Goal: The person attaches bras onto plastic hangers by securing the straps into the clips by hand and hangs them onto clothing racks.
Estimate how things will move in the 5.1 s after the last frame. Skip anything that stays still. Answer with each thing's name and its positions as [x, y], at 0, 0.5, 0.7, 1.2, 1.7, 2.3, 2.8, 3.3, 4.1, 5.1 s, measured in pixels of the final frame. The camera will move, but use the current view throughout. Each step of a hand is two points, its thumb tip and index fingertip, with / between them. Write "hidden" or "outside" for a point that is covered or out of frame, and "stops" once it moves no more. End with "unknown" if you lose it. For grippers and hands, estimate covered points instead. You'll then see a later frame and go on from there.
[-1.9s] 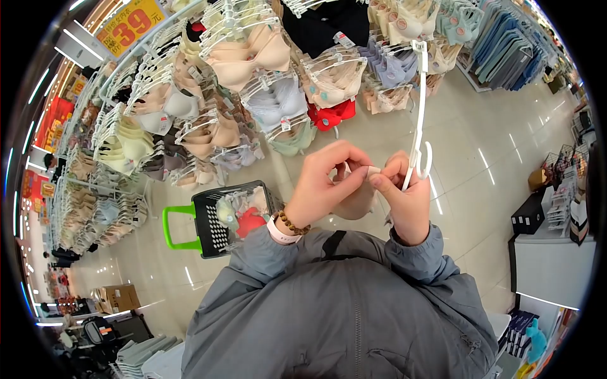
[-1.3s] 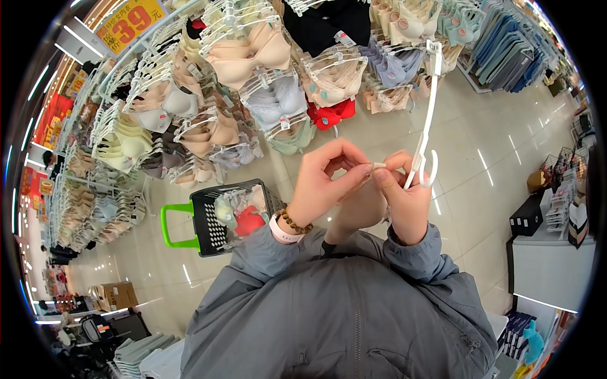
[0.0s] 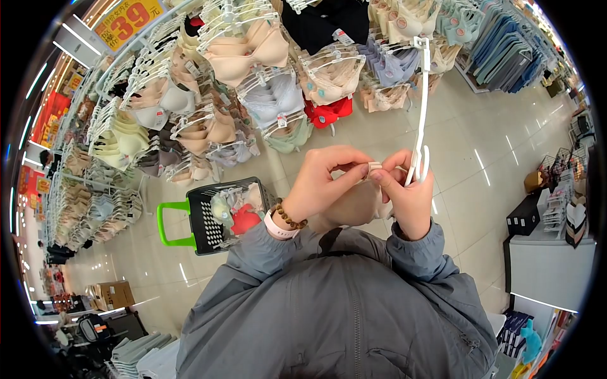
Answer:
white plastic clip hanger: [417, 159] [421, 157] [423, 159] [416, 160] [416, 165] [412, 165] [420, 171] [424, 165] [417, 165] [421, 220]
beige bra: [353, 207] [352, 204] [351, 211] [345, 218] [348, 225] [349, 231] [344, 233] [351, 227] [363, 215] [368, 231]
left hand: [365, 167]/[370, 162] [364, 175]/[367, 170] [364, 181]/[367, 175] [366, 175]/[368, 175] [363, 184]/[368, 182] [370, 203]/[374, 197] [370, 203]/[375, 195] [370, 193]/[378, 189] [373, 197]/[378, 184] [372, 196]/[377, 200]
right hand: [375, 171]/[383, 168] [378, 178]/[382, 170] [380, 181]/[384, 173] [373, 185]/[380, 180] [376, 188]/[382, 177] [379, 196]/[379, 185] [376, 199]/[385, 185] [385, 194]/[393, 182] [386, 188]/[391, 180] [424, 200]/[431, 179]

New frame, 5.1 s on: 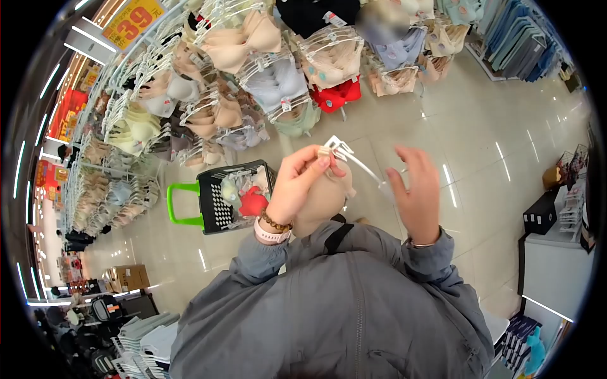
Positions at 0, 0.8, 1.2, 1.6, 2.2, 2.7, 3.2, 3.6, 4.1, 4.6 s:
white plastic clip hanger: [387, 189] [440, 244] [435, 258] [429, 248] [421, 241] [427, 242] [426, 241] [421, 238] [415, 239] [438, 144]
beige bra: [324, 197] [399, 211] [386, 216] [378, 209] [373, 199] [379, 200] [375, 202] [374, 203] [364, 196] [313, 190]
left hand: [327, 160]/[336, 165] [373, 239]/[394, 221] [384, 256]/[400, 245] [386, 248]/[390, 241] [377, 238]/[377, 234] [380, 247]/[397, 231] [383, 246]/[395, 234] [379, 243]/[381, 238] [394, 252]/[403, 229] [302, 136]/[322, 133]
right hand: [395, 168]/[401, 145] [423, 260]/[433, 229] [417, 306]/[427, 251] [413, 294]/[422, 240] [414, 284]/[421, 228] [407, 281]/[432, 237] [402, 279]/[433, 242] [397, 268]/[430, 235] [395, 267]/[424, 235] [400, 153]/[392, 155]

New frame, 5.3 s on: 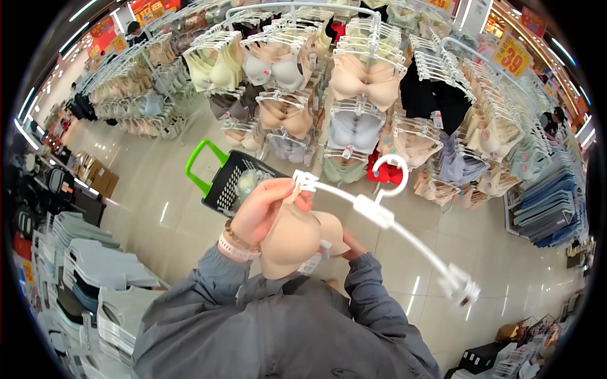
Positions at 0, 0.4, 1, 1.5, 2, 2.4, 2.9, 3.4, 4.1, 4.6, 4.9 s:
white plastic clip hanger: [374, 212] [247, 203] [189, 157] [184, 160] [158, 191] [145, 227] [157, 232] [157, 233] [140, 212] [142, 212] [150, 218]
beige bra: [299, 237] [229, 210] [179, 192] [173, 184] [149, 198] [162, 203] [205, 245] [199, 237] [136, 203] [139, 205] [141, 207]
left hand: [291, 182]/[307, 193] [190, 168]/[204, 172] [150, 157]/[158, 161] [151, 156]/[161, 158] [129, 170]/[139, 166] [148, 215]/[149, 211] [202, 248]/[210, 238] [203, 227]/[210, 216] [167, 210]/[175, 204] [178, 202]/[179, 193] [185, 218]/[188, 213]
right hand: [337, 226]/[323, 225] [304, 216]/[296, 206] [245, 212]/[244, 206] [229, 195]/[232, 183] [179, 219]/[180, 209] [159, 248]/[159, 233] [178, 259]/[172, 244] [178, 261]/[172, 244] [177, 223]/[181, 211] [179, 229]/[180, 221] [183, 227]/[183, 220]

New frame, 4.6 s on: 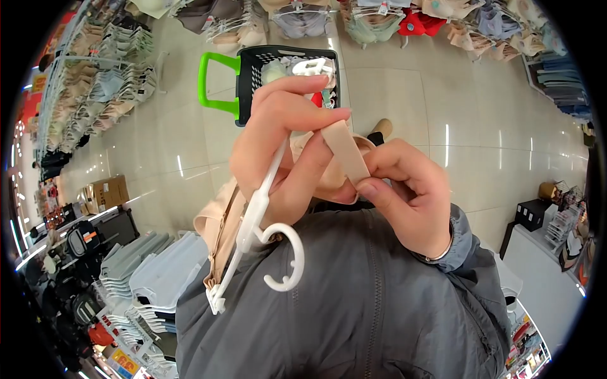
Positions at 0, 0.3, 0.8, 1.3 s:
white plastic clip hanger: [253, 220] [272, 213] [269, 223] [279, 214]
left hand: [333, 135]/[338, 113] [360, 160]/[372, 147] [363, 168]/[374, 152] [376, 158]/[377, 152]
right hand: [362, 190]/[362, 172] [380, 183]/[387, 169] [387, 171]/[404, 162] [397, 162]/[412, 156]

